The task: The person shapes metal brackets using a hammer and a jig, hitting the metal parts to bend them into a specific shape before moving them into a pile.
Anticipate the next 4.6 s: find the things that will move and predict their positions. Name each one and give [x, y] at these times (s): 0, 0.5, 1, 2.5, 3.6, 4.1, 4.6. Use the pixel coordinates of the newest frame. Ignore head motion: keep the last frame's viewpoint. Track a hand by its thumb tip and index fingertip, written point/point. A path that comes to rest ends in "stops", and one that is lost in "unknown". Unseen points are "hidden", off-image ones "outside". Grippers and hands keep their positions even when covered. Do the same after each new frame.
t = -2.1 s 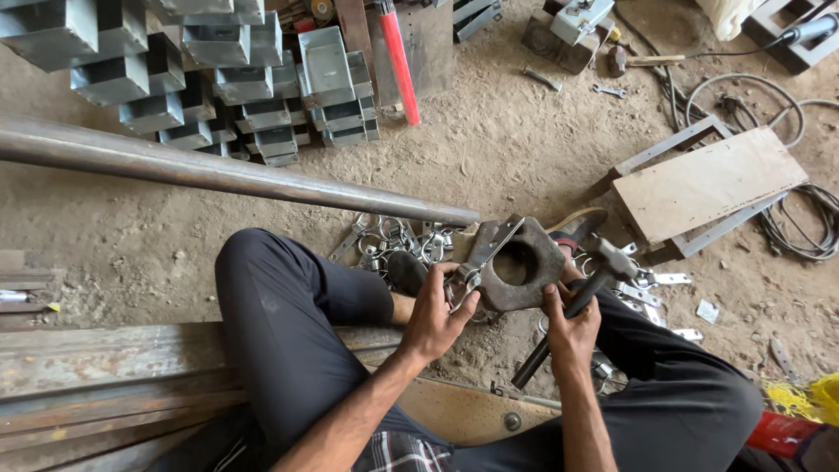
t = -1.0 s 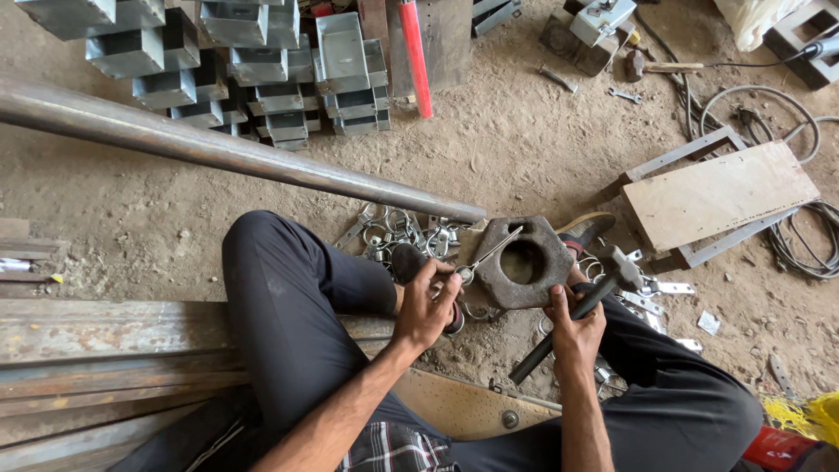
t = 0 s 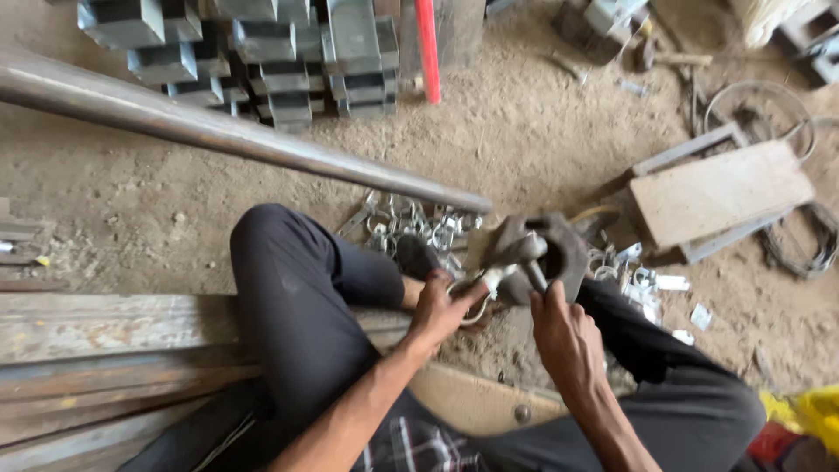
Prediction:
dark steel hammer: [535, 271] [558, 268] [531, 284] [559, 288] [539, 290] [568, 293] [534, 292]
shiny metal bracket with ring: [492, 278] [496, 276] [491, 284] [483, 293] [487, 296] [490, 294] [484, 303]
left hand: [483, 291]/[483, 298] [493, 289]/[486, 289] [489, 297]/[476, 292] [484, 321]/[470, 286] [483, 307]/[470, 306] [483, 305]/[470, 300] [482, 314]/[474, 305]
right hand: [536, 293]/[546, 303] [557, 286]/[557, 297] [528, 307]/[541, 313] [555, 306]/[561, 316] [538, 311]/[547, 276] [562, 318]/[570, 281] [535, 325]/[540, 283]

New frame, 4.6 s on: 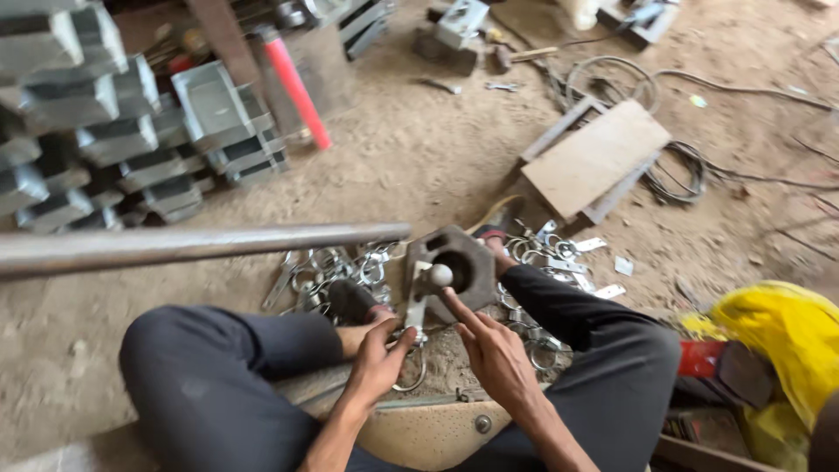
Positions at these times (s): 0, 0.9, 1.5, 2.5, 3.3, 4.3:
dark steel hammer: [448, 296] [467, 262] [448, 261] [443, 294] [476, 268] [511, 280]
shiny metal bracket with ring: [414, 319] [414, 306] [413, 306] [412, 328] [403, 317] [382, 296]
left hand: [414, 331]/[406, 323] [412, 322]/[400, 316] [412, 319]/[402, 315] [408, 332]/[399, 328] [397, 329]/[400, 324] [407, 313]/[396, 305]
right hand: [459, 328]/[451, 287] [477, 303]/[469, 266] [465, 294]/[448, 257] [467, 324]/[448, 282] [481, 292]/[482, 250] [499, 289]/[501, 292]

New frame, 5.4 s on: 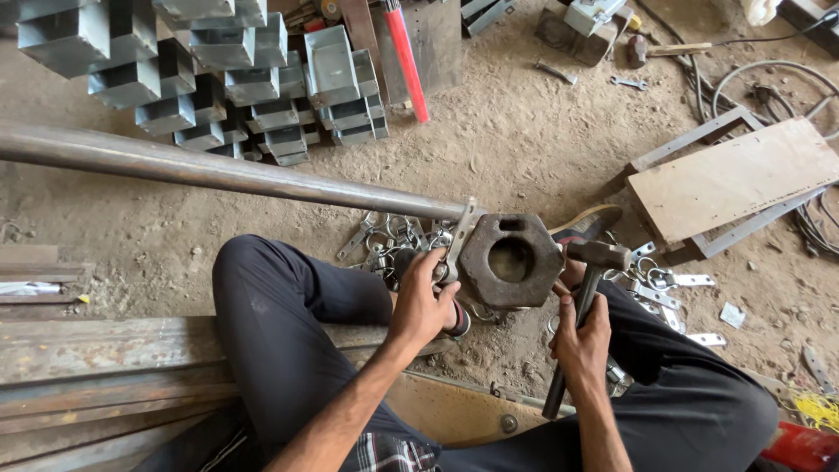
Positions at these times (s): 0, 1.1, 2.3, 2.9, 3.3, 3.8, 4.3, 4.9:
dark steel hammer: [586, 291] [574, 279] [525, 240] [497, 262] [564, 234] [487, 259] [610, 214] [519, 267]
shiny metal bracket with ring: [452, 254] [467, 259] [468, 259] [464, 265] [460, 273] stops
left hand: [460, 283]/[445, 248] [458, 293]/[449, 253] [460, 270]/[455, 276] [463, 273]/[451, 271] [455, 279]/[448, 291] [452, 280]/[442, 286] [449, 287]/[445, 297] [449, 287]/[442, 294]
right hand: [564, 295]/[571, 302] [563, 297]/[583, 268] [529, 273]/[532, 238] [507, 292]/[505, 254] [553, 281]/[569, 237] [493, 292]/[493, 250] [580, 264]/[611, 228] [518, 293]/[526, 250]

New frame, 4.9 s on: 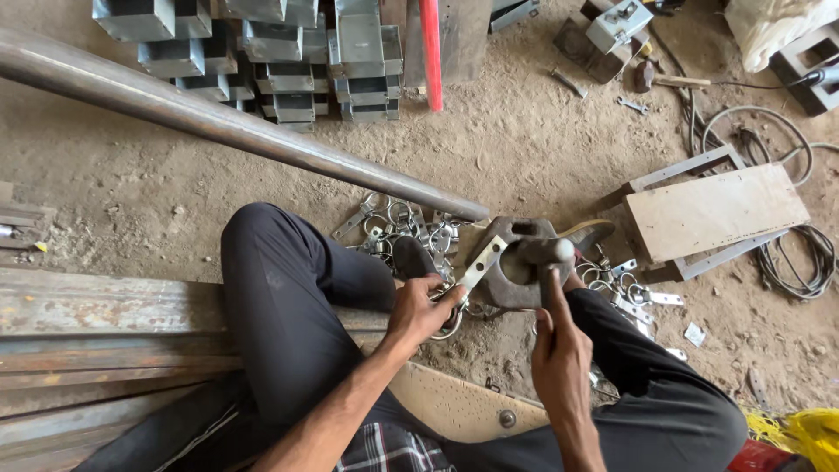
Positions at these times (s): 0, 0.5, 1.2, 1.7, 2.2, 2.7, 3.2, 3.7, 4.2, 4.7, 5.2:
dark steel hammer: [549, 281] [526, 263] [591, 259] [556, 298] [584, 308] [597, 304] [593, 318] [549, 298] [562, 313] stops
shiny metal bracket with ring: [471, 278] [473, 275] [472, 272] [461, 267] [470, 258] [469, 272] [464, 260] [449, 257] [452, 256] [440, 249] [445, 251]
left hand: [466, 290]/[455, 296] [468, 285]/[460, 297] [468, 283]/[460, 294] [456, 274]/[453, 278] [458, 260]/[462, 279] [458, 273]/[461, 293] [452, 266]/[462, 281] [448, 266]/[448, 269] stops
right hand: [545, 306]/[559, 264] [530, 296]/[532, 247] [566, 279]/[597, 246] [538, 316]/[545, 300] [576, 318]/[573, 300] [587, 313]/[581, 294] [576, 334]/[596, 316] [543, 340]/[561, 313] [611, 463]/[585, 391] [572, 244]/[584, 203] [571, 242]/[596, 190]

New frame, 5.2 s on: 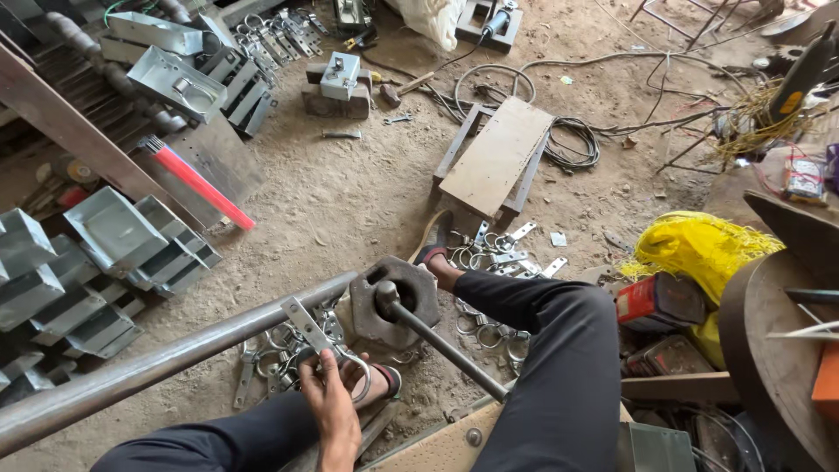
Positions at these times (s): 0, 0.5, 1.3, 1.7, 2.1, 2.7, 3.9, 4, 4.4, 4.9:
dark steel hammer: [422, 329] [422, 329] [411, 317] [413, 310] [419, 311] [423, 307] [430, 311] [428, 309] [471, 259] [401, 318]
shiny metal bracket with ring: [321, 345] [328, 345] [343, 343] [364, 339] [362, 341] [374, 337] [372, 326] stops
left hand: [328, 354]/[330, 354] [330, 352]/[334, 354] [353, 353]/[349, 347] [377, 354]/[367, 349] [372, 354]/[359, 346] [374, 351]/[371, 340] [366, 340]/[371, 345] [364, 341]/[364, 346] [362, 337]/[367, 344] [368, 345]/[365, 335]
right hand: [381, 277]/[373, 228] [407, 322]/[398, 256] [431, 363]/[423, 312] [430, 341]/[426, 298] [429, 341]/[428, 296] [427, 338]/[424, 295] [439, 334]/[439, 352] [437, 334]/[438, 349] [453, 310]/[450, 309] [408, 344]/[422, 336]

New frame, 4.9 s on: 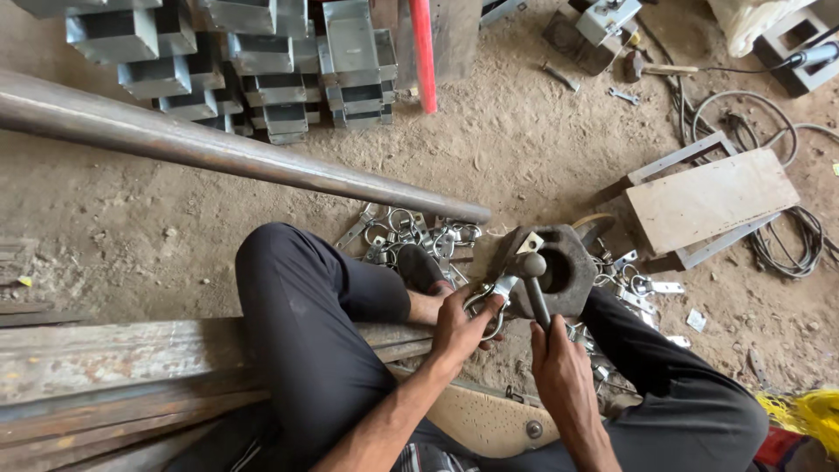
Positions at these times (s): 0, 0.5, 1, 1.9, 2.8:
dark steel hammer: [536, 299] [568, 308] [566, 298] [611, 314] [560, 305]
left hand: [498, 301]/[493, 288] [501, 302]/[495, 306] [501, 308]/[498, 315] [478, 298]/[491, 314] [479, 305]/[477, 291]
right hand: [534, 329]/[548, 330] [558, 329]/[556, 328] [566, 331]/[552, 346] [601, 351]/[592, 359] [561, 337]/[556, 344]

